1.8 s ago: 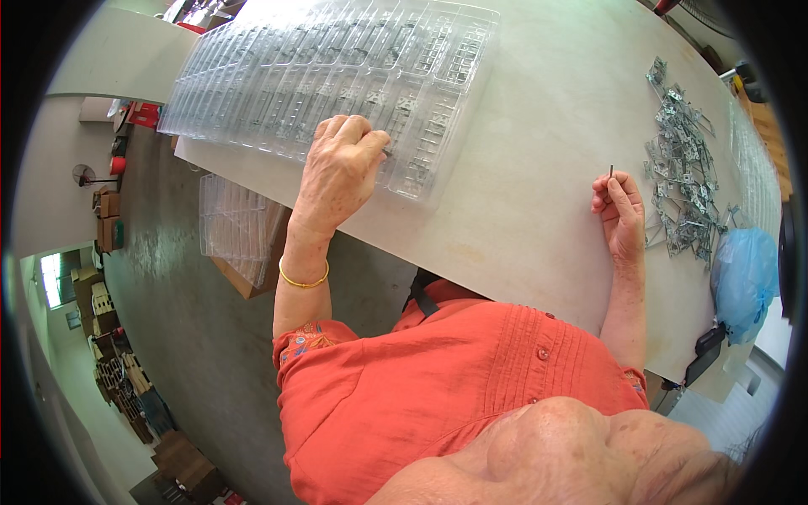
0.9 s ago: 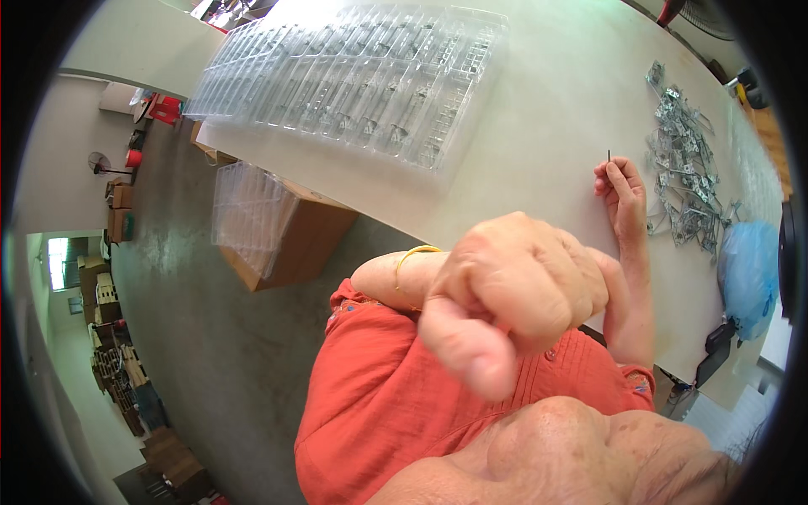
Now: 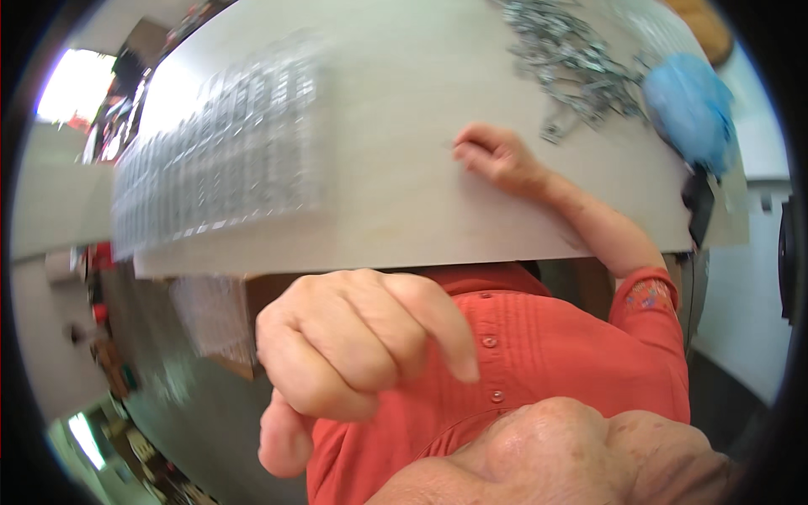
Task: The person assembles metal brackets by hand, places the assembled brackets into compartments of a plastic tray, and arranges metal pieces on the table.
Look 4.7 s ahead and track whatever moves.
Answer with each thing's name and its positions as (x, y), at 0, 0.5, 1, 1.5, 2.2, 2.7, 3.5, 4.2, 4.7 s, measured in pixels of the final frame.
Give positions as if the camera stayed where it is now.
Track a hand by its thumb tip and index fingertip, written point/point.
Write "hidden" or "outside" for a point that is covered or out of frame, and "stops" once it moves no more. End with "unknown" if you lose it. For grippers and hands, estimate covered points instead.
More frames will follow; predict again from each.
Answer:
thin metal pin: (448, 148) (442, 253) (435, 261) (431, 259) (432, 259) (427, 257) (428, 256) hidden hidden
bunch of metal brackets: hidden hidden (538, 48) (538, 48) (541, 40) (538, 60) (528, 109) (540, 99) (540, 99)
bunch of metal brackets: hidden hidden (556, 6) (556, 6) (556, 6) (556, 6) (556, 6) (542, 7) (541, 26)
left hand: (289, 455)/(338, 407) (513, 113)/(504, 115) (566, 109)/(549, 98) (557, 104)/(540, 101) (562, 49)/(548, 20) (564, 58)/(547, 33) (521, 106)/(508, 84) (563, 40)/(549, 10) (534, 61)/(531, 32)
right hand: (463, 153)/(459, 152) (457, 254)/(466, 247) (449, 261)/(457, 251) (450, 259)/(452, 253) (448, 259)/(450, 250) (445, 263)/(450, 249) (444, 257)/(446, 248) (435, 260)/(426, 253) (441, 260)/(431, 251)

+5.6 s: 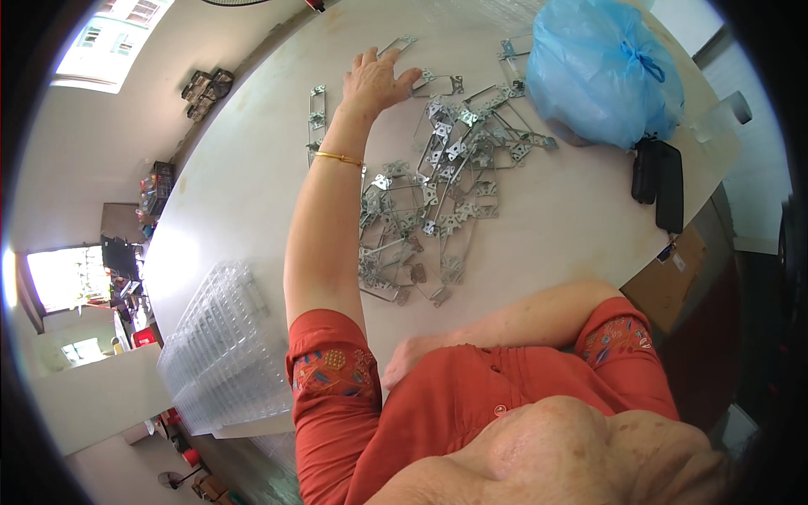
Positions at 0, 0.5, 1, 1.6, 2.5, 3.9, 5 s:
metal bracket: (515, 50) (515, 50) (515, 50) (515, 50) (515, 50) (499, 48) (491, 34)
metal bracket: (399, 47) (389, 76) (379, 115) stops
metal bracket: (433, 85) (415, 103) (412, 119) (412, 119) hidden hidden hidden
metal bracket: (317, 107) (317, 107) (314, 108) (339, 122) stops
left hand: (418, 73)/(396, 49) (398, 98)/(393, 95) (351, 120)/(328, 109) (405, 133)/(385, 112) (472, 76)/(475, 66) (491, 63)/(494, 49) (483, 39)/(478, 32)
right hand: (405, 391)/(398, 386) (404, 387)/(387, 390) (399, 383)/(381, 382) (399, 387)/(390, 382) (401, 389)/(398, 386) (569, 480)/(569, 474) (399, 386)/(401, 385)

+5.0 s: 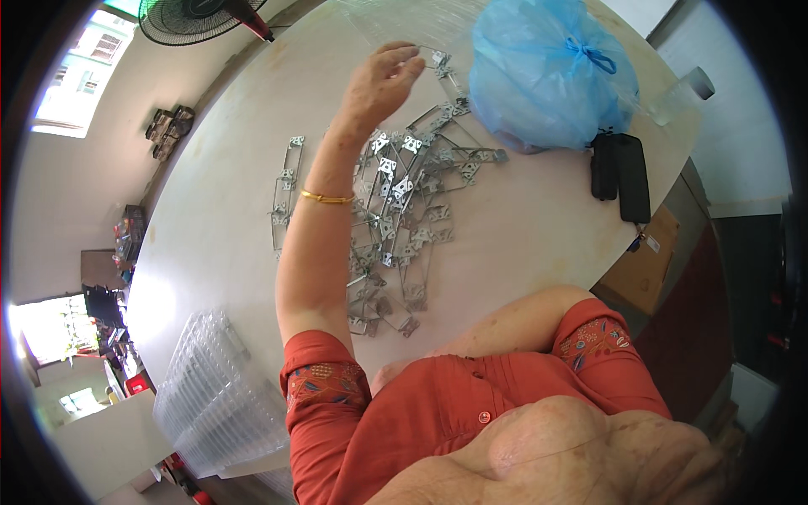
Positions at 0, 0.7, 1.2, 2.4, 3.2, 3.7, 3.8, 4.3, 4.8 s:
thin metal pin: hidden (377, 416) (380, 416) (389, 399) (350, 383) (347, 453) (354, 465) (367, 427) (347, 426)
metal bracket: (427, 56) (288, 305) (319, 343) hidden hidden (347, 341) (346, 344) (342, 356) (328, 362)
left hand: (421, 61)/(417, 52) (266, 294)/(282, 288) (304, 293)/(304, 287) (337, 297)/(317, 283) (334, 279)/(327, 270) (328, 285)/(321, 277) (326, 288)/(320, 281) (329, 299)/(328, 295) (302, 306)/(306, 295)
right hand: (387, 410)/(389, 408) (388, 414)/(387, 405) (390, 409)/(391, 402) (397, 395)/(392, 395) (358, 386)/(354, 384) (346, 444)/(334, 453) (354, 455)/(339, 465) (371, 425)/(359, 429) (357, 424)/(348, 423)

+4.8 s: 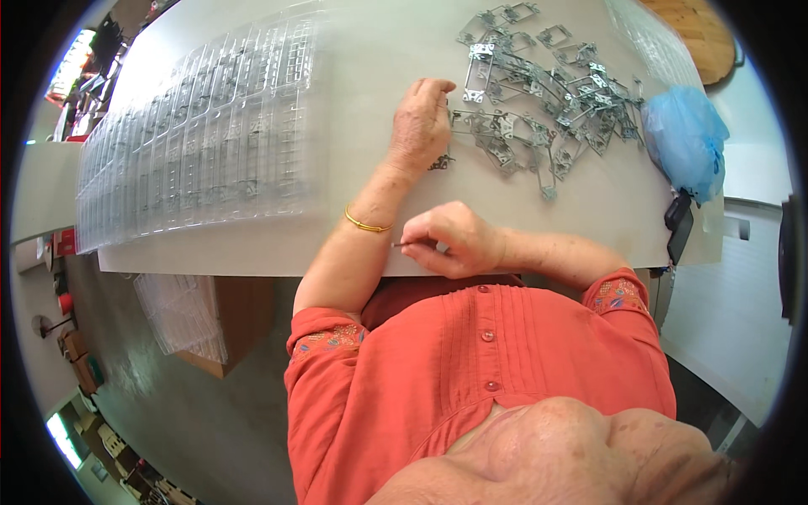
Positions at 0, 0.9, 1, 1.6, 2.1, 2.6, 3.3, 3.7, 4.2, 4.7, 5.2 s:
thin metal pin: (401, 244) (449, 126) (447, 128) (471, 105) (474, 86) (510, 58) (458, 72) (459, 74) (454, 72) (460, 74) (463, 70)
metal bracket: (442, 154) (445, 137) (444, 135) (457, 100) (443, 91) (427, 95) (435, 95) (438, 89) (449, 91) (458, 100) (430, 94)
left hand: (444, 92)/(452, 89) (430, 99)/(432, 99) (429, 99)/(432, 99) (434, 76)/(454, 81) (422, 73)/(449, 74) (407, 69)/(434, 83) (421, 73)/(451, 83) (428, 75)/(451, 80) (451, 90)/(452, 79) (470, 104)/(465, 94) (412, 67)/(454, 82)
right hand: (413, 249)/(413, 239) (453, 139)/(462, 133) (451, 138)/(460, 134) (477, 106)/(484, 107) (469, 99)/(472, 102) (498, 71)/(500, 58) (468, 81)/(467, 76) (471, 81)/(471, 75) (465, 85)/(455, 76) (471, 81)/(469, 79) (476, 77)/(473, 80)

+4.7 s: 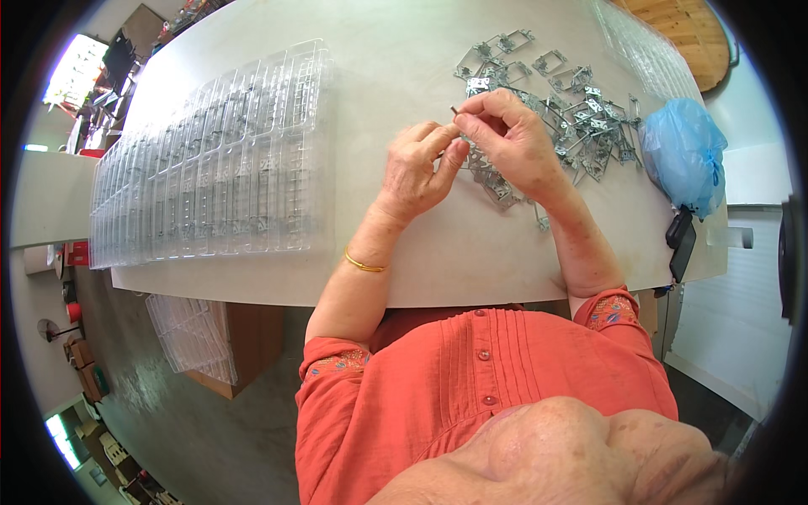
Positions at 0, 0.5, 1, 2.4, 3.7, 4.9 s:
metal bracket: (454, 136) (427, 132) (432, 130) (462, 139) (416, 123) (445, 141)
left hand: (466, 140)/(462, 129) (409, 106)/(450, 118) (418, 110)/(452, 121) (461, 139)/(461, 143) (407, 108)/(432, 103) (413, 112)/(442, 115)
right hand: (465, 118)/(464, 115) (469, 113)/(467, 117) (465, 116)/(467, 120) (467, 115)/(470, 122) (467, 114)/(470, 122) (477, 112)/(484, 104)

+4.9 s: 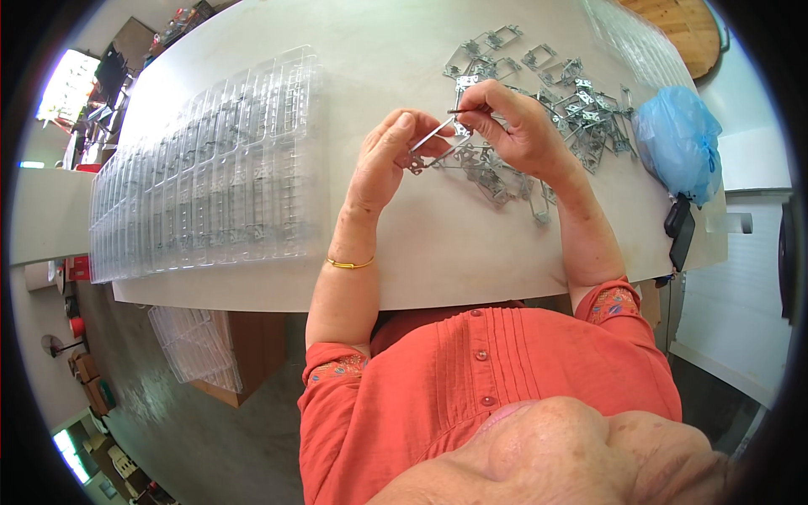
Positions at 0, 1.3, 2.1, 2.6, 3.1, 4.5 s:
thin metal pin: (457, 111) (452, 110) (453, 104) (453, 103) (448, 107) (464, 92)
metal bracket: (436, 141) (431, 120) (451, 132) (414, 126) (422, 126) (427, 126)
left hand: (402, 114)/(431, 115) (424, 118)/(439, 138) (451, 146)/(453, 156) (403, 112)/(421, 133) (411, 117)/(427, 135) (418, 120)/(431, 142)
right hand: (467, 111)/(473, 103) (461, 115)/(463, 107) (460, 111)/(464, 117) (462, 105)/(463, 114) (458, 115)/(459, 119) (471, 94)/(467, 105)

